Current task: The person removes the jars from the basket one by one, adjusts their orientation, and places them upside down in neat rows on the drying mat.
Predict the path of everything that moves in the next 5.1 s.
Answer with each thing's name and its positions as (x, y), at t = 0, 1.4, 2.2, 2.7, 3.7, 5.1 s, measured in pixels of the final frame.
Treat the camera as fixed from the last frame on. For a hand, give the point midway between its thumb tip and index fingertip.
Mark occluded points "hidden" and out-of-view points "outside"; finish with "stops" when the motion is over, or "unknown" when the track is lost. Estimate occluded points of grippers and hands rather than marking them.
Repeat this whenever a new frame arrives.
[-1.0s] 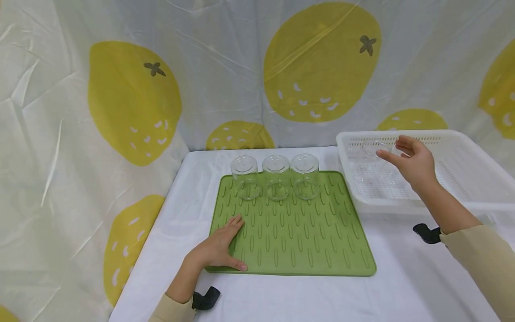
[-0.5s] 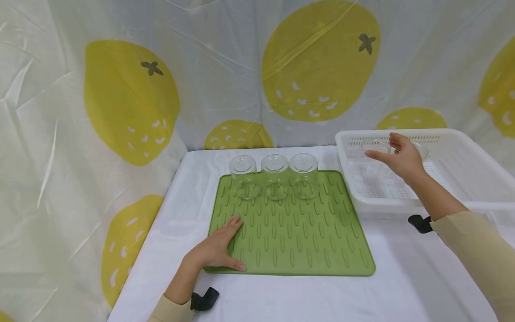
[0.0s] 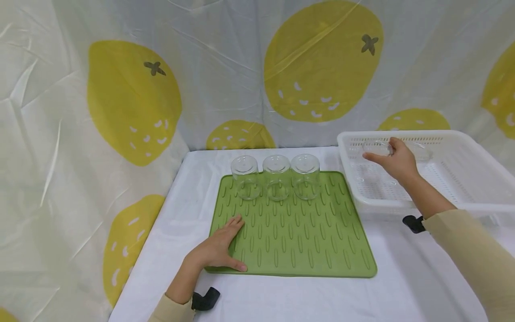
clear glass jar: (373, 163) (375, 162) (380, 165) (383, 162) (355, 175) (317, 206)
right hand: (386, 144) (392, 146) (401, 148) (403, 147) (373, 162) (331, 192)

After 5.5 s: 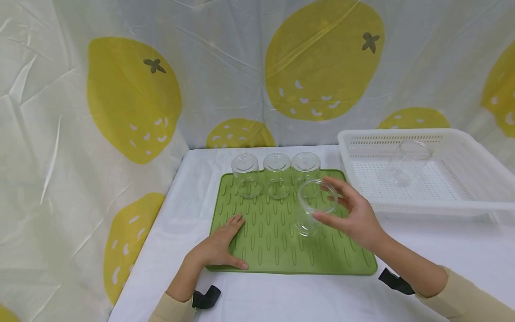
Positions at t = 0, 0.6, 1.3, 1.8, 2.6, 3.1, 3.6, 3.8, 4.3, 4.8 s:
clear glass jar: (312, 208) (304, 211) (305, 213) (303, 216) (302, 218) (299, 215) stops
right hand: (324, 197) (316, 199) (315, 202) (313, 205) (312, 208) (314, 211) (303, 224) (301, 225) (305, 225) (317, 224)

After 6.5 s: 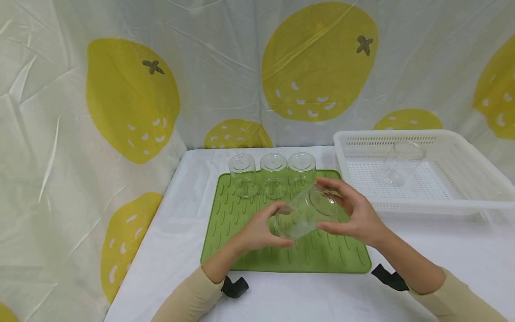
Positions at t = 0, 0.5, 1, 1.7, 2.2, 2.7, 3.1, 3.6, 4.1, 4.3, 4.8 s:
clear glass jar: (307, 213) (305, 213) (302, 215) (296, 214) (284, 212) (279, 208) (276, 207) (276, 207) (276, 209) stops
left hand: (300, 226) (305, 228) (307, 228) (302, 228) (275, 226) (243, 233) (240, 234) unknown
right hand: (324, 203) (314, 206) (311, 207) (304, 205) (290, 200) (282, 196) (278, 196) (276, 198) (276, 200) (276, 201) (280, 202)

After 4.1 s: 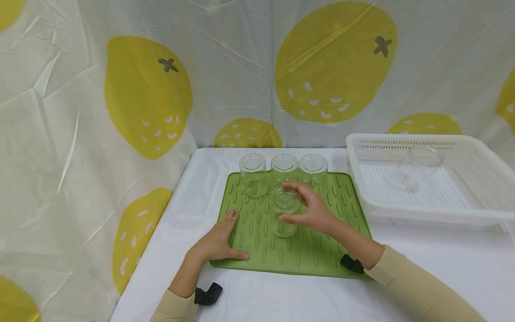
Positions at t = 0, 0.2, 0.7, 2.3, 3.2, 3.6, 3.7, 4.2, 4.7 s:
right hand: (286, 201) (286, 202) (290, 203) (403, 167) (440, 146) (441, 147) (441, 147) (439, 150) (437, 154)

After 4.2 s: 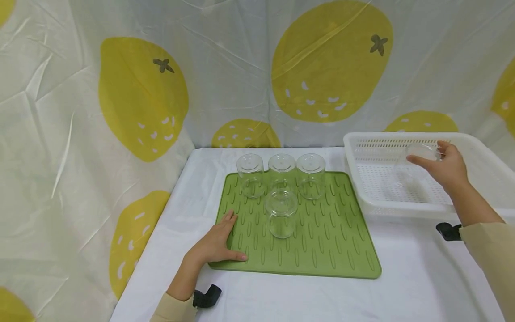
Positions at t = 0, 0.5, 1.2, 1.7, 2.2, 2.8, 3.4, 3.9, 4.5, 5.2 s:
clear glass jar: (414, 165) (414, 165) (411, 166) (408, 169) (408, 166) (409, 165) (403, 166) (394, 169) (381, 177) (355, 193)
right hand: (436, 148) (434, 152) (434, 152) (433, 152) (429, 152) (429, 151) (424, 151) (417, 156) (399, 166) (371, 182)

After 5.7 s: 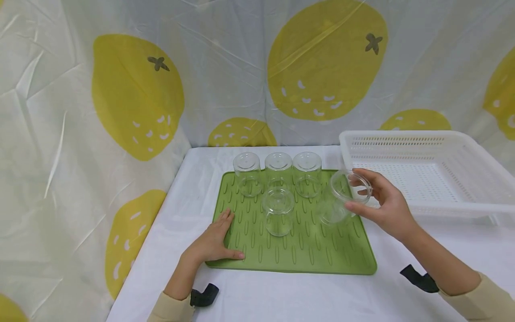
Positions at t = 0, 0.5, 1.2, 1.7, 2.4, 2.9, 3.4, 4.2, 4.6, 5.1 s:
clear glass jar: (343, 198) (336, 205) (328, 212) (328, 214) (326, 217) (324, 216) (327, 215) (325, 210) (323, 209) (331, 211)
left hand: (243, 234) (251, 222) (307, 205) (330, 207) (334, 209) (334, 209) (337, 207) (333, 204) (326, 203) (321, 207)
right hand: (357, 188) (348, 194) (338, 201) (337, 203) (335, 207) (336, 208) (327, 223) (323, 227) (335, 225) (352, 225)

